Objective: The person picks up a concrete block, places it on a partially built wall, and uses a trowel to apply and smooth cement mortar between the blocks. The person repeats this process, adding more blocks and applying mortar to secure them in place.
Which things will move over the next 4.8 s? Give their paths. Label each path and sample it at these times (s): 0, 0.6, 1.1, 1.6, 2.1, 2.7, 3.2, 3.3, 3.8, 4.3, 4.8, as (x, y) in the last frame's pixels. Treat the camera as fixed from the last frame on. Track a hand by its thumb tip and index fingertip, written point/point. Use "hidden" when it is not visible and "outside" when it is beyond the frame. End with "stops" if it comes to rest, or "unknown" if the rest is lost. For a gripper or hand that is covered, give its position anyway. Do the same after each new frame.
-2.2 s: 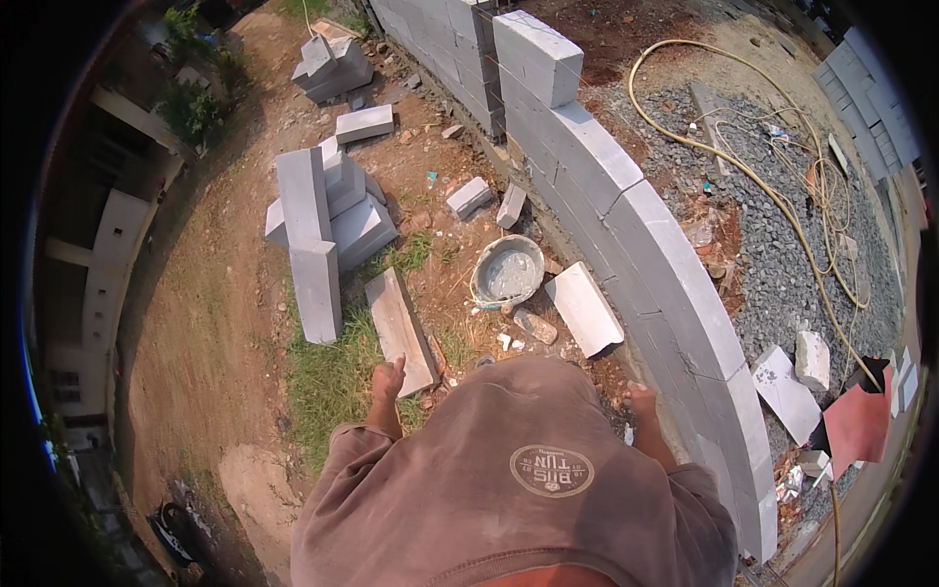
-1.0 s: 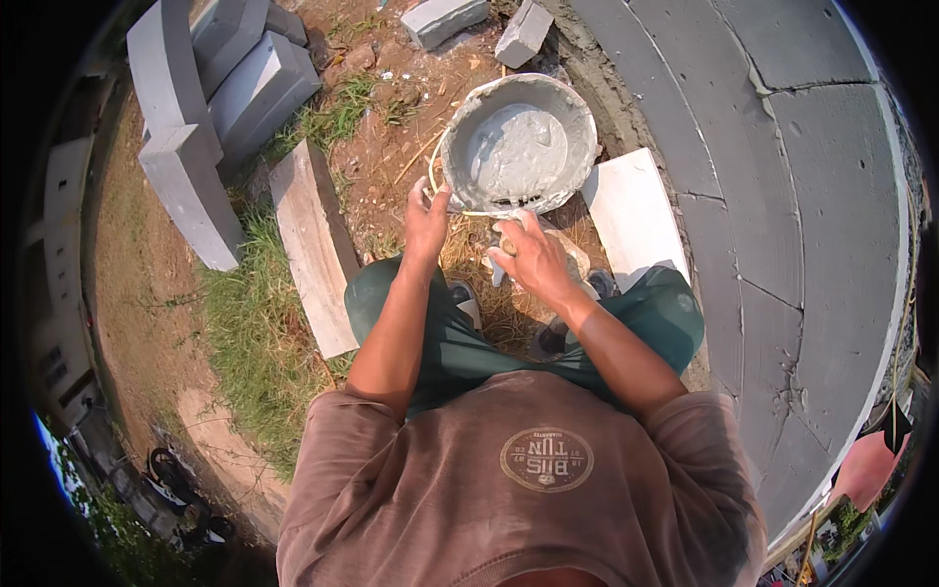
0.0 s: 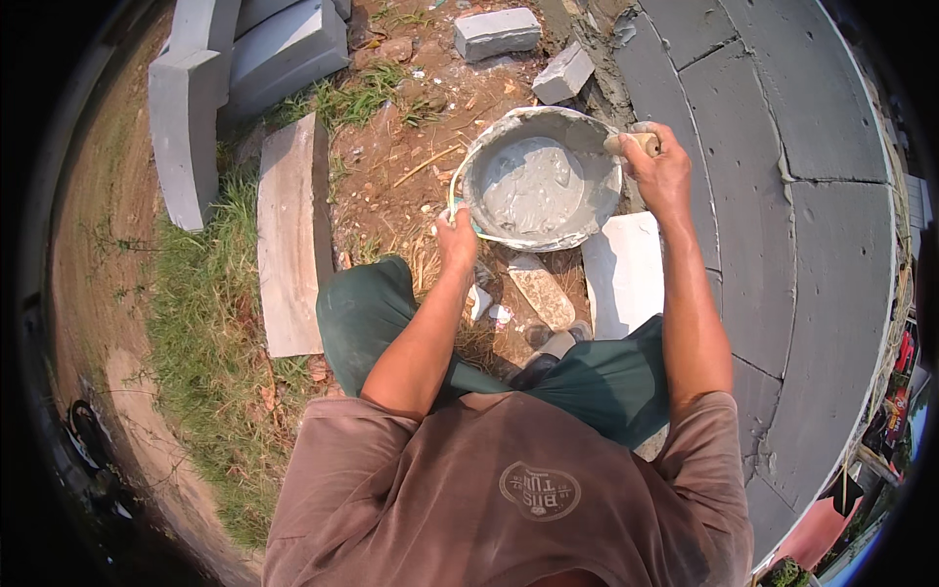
mortar bucket with pale handle: (538, 179) (529, 182) (554, 191) (549, 192) (550, 195) (553, 203) (553, 193) stops
wooden-handled trowel: (605, 144) (575, 227) (598, 165) (589, 189) (561, 232) (551, 245) (540, 237) (550, 247) (562, 251) (588, 245) (612, 220)
left hand: (456, 207)/(446, 213) (451, 176)/(452, 191) (494, 152)/(484, 167) (491, 154)/(482, 165) (492, 157)/(486, 165) (502, 163)/(493, 168) (492, 157)/(488, 167) (492, 158)/(487, 168) (492, 155)/(486, 165) stops
right hand: (625, 141)/(635, 136) (628, 237)/(628, 228) (633, 202)/(629, 186) (641, 231)/(624, 195) (606, 256)/(592, 229) (579, 269)/(577, 256) (577, 276)/(564, 244) (593, 285)/(576, 251) (606, 287)/(586, 258) (635, 293)/(613, 260) (664, 269)/(654, 237)

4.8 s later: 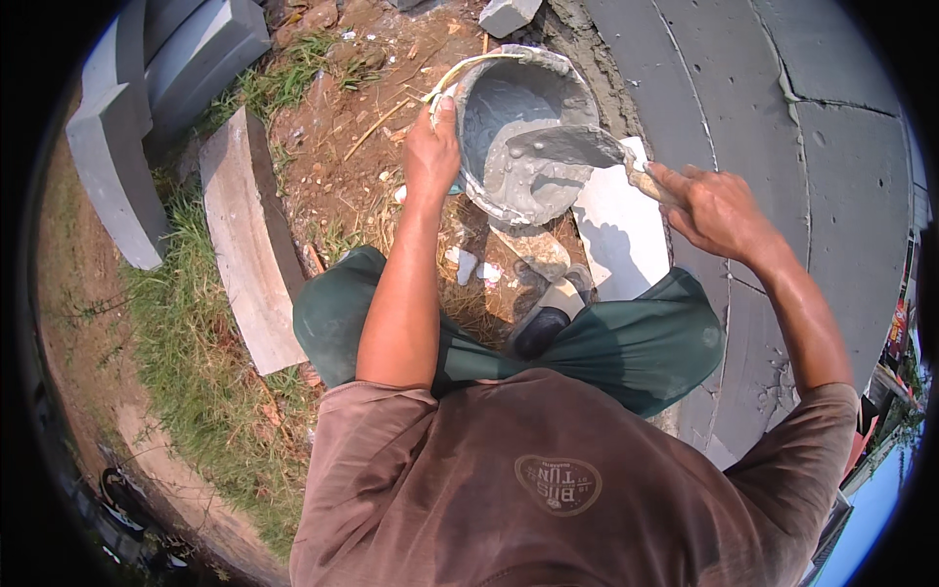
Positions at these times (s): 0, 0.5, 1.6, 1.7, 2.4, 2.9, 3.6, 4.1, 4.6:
wooden-handled trowel: (607, 156) (551, 195) (541, 165) (529, 180) (574, 188) (587, 186) (514, 146) (548, 174) (554, 199)
left hand: (448, 101)/(443, 107) (462, 106)/(457, 115) (459, 98)/(453, 108) (457, 99)/(451, 108) (446, 99)/(442, 108) (437, 97)/(431, 107) (445, 97)/(436, 105) (431, 96)/(427, 108) (426, 95)/(426, 109)
right hand: (673, 206)/(656, 169) (586, 216)/(581, 200) (583, 215)/(567, 175) (568, 222)/(549, 185) (636, 235)/(606, 194) (652, 252)/(622, 208) (562, 184)/(538, 154) (606, 228)/(579, 190) (613, 251)/(586, 213)

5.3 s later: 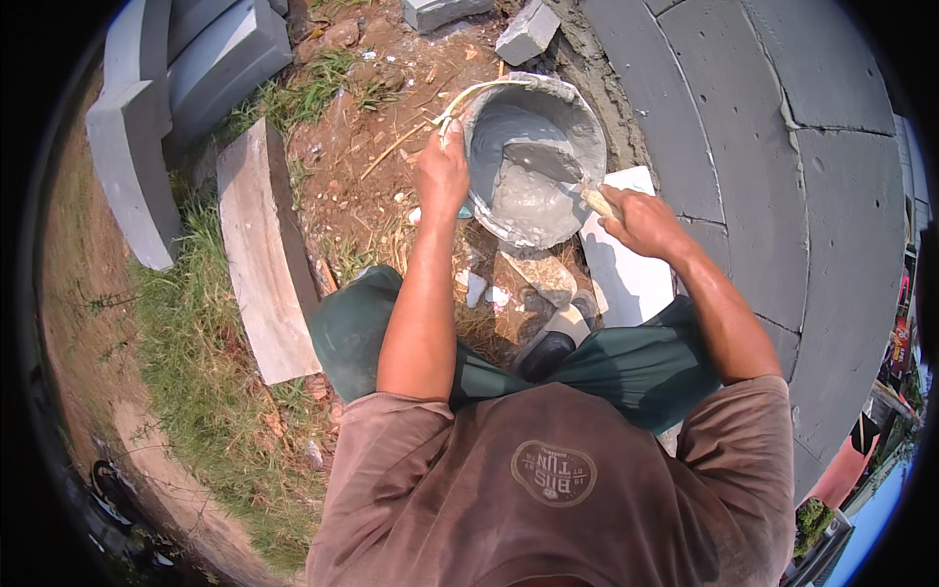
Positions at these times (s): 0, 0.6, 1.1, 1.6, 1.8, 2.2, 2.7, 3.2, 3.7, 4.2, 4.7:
mortar bucket with pale handle: (533, 160) (537, 158) (497, 149) (489, 144) stops
wooden-handled trowel: (569, 178) (545, 201) (547, 200) (784, 145) hidden hidden hidden (816, 137) (493, 174) (607, 174) (900, 169)
left hand: (457, 125)/(451, 132) (466, 125)/(457, 135) (395, 135)/(400, 147) (286, 394)/(254, 388) (315, 539)/(289, 532) (218, 419)/(215, 403) (225, 349)/(223, 336) (377, 376)/(332, 342) (445, 445)/(373, 374) (439, 417)/(370, 338) (328, 385)/(268, 314)
right hand: (611, 222)/(610, 193) (563, 215)/(575, 209) (579, 225)/(577, 221) (832, 232)/(793, 230) unknown

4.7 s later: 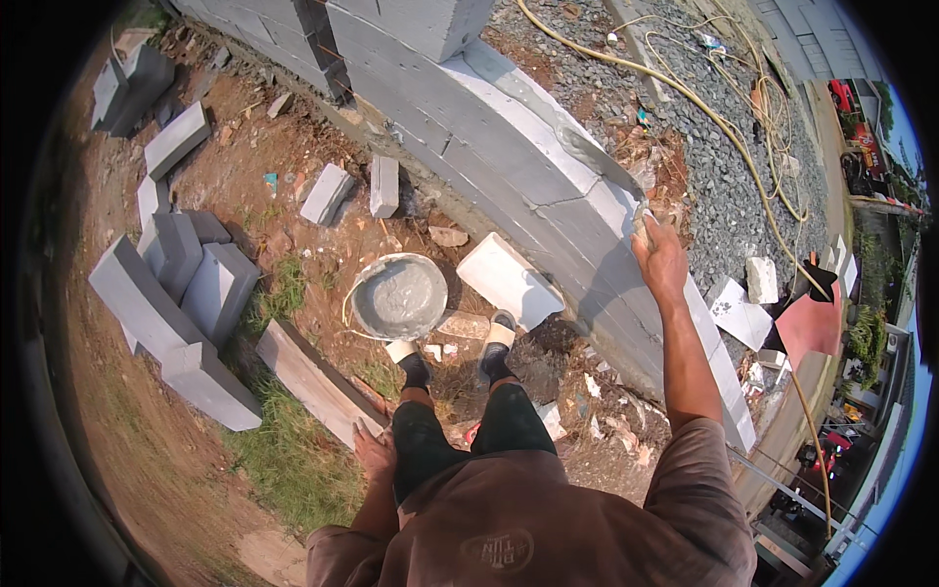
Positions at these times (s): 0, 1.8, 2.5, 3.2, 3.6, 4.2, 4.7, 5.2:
wooden-handled trowel: (621, 185) (478, 140) (505, 187) (588, 212) (499, 102) (582, 266) (417, 290) (449, 316)
left hand: (389, 430)/(358, 418) (322, 441)/(309, 436) (314, 420)/(300, 412) (321, 410)/(306, 403) (312, 447)/(300, 442) (374, 411)/(355, 403) (439, 431)/(409, 424) (436, 423)/(406, 413)
right hand: (636, 240)/(648, 220) (460, 172)/(485, 169) (489, 222)/(501, 219) (581, 226)/(568, 229) (493, 109)/(503, 123) (569, 318)/(577, 311) (425, 303)/(427, 303) (476, 339)/(480, 325)

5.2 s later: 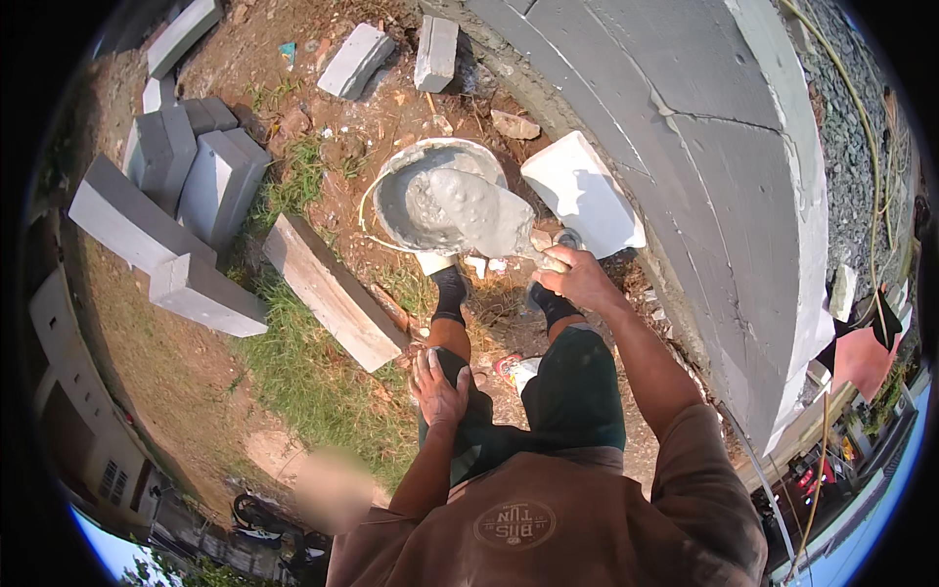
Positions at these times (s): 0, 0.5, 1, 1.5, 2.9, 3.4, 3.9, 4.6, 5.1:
wooden-handled trowel: (511, 236) (818, 247) (807, 281) (764, 210) (506, 211) (469, 225) (730, 275) (806, 322) (782, 230)
left hand: (466, 370)/(430, 350) (413, 375)/(376, 350) (393, 358)/(358, 329) (371, 362)/(337, 335) (467, 378)/(434, 357) (477, 378)/(441, 355) (426, 386)/(387, 362) (387, 357)/(348, 325) (359, 365)/(320, 334)
right hand: (543, 278)/(550, 256) (801, 306)/(819, 289) (802, 309)/(780, 307) (759, 236)/(740, 240) (507, 227)/(517, 218) (494, 245)/(501, 229) (738, 347)/(734, 317) (793, 352)/(788, 341) (780, 257)/(761, 255)

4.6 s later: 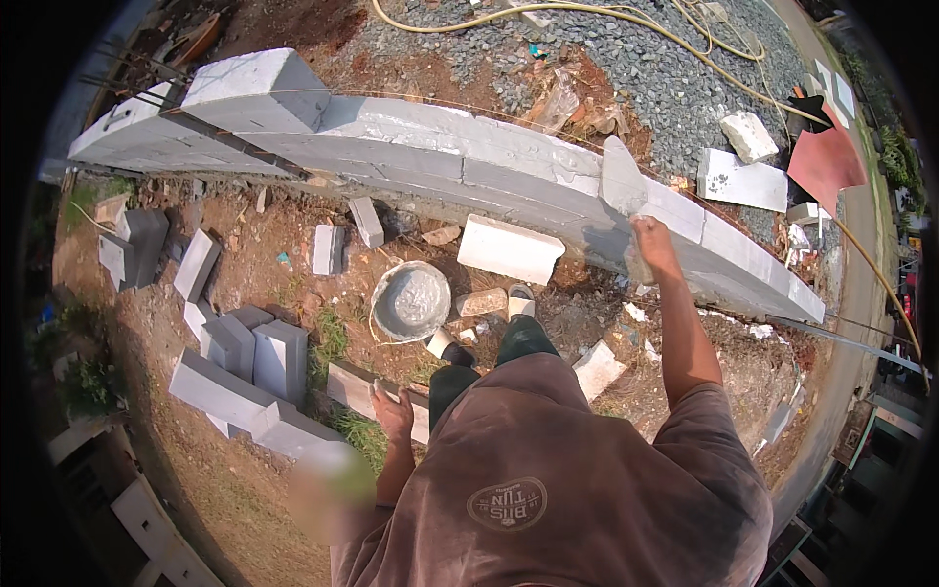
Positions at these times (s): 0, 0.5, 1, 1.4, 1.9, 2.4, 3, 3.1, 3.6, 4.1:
wooden-handled trowel: (627, 197) (517, 183) (550, 217) (463, 192) (495, 148) (352, 156) (436, 271) (445, 282) (430, 295) (430, 316)
left hand: (403, 390)/(376, 381) (390, 401)/(364, 393) (370, 417)/(344, 409) (362, 431)/(337, 426) (374, 435)/(352, 433) (384, 448)/(361, 445) (399, 440)/(379, 442) (393, 428)/(373, 429) (403, 401)/(374, 384) (388, 396)/(362, 383)
right hand: (633, 222)/(632, 219) (520, 197)/(530, 203) (547, 236)/(542, 242) (466, 211)/(472, 211) (496, 162)/(506, 175) (344, 183)/(362, 179) (455, 300)/(466, 282) (460, 306)/(471, 291) (432, 311)/(435, 312) (443, 333)/(451, 326)

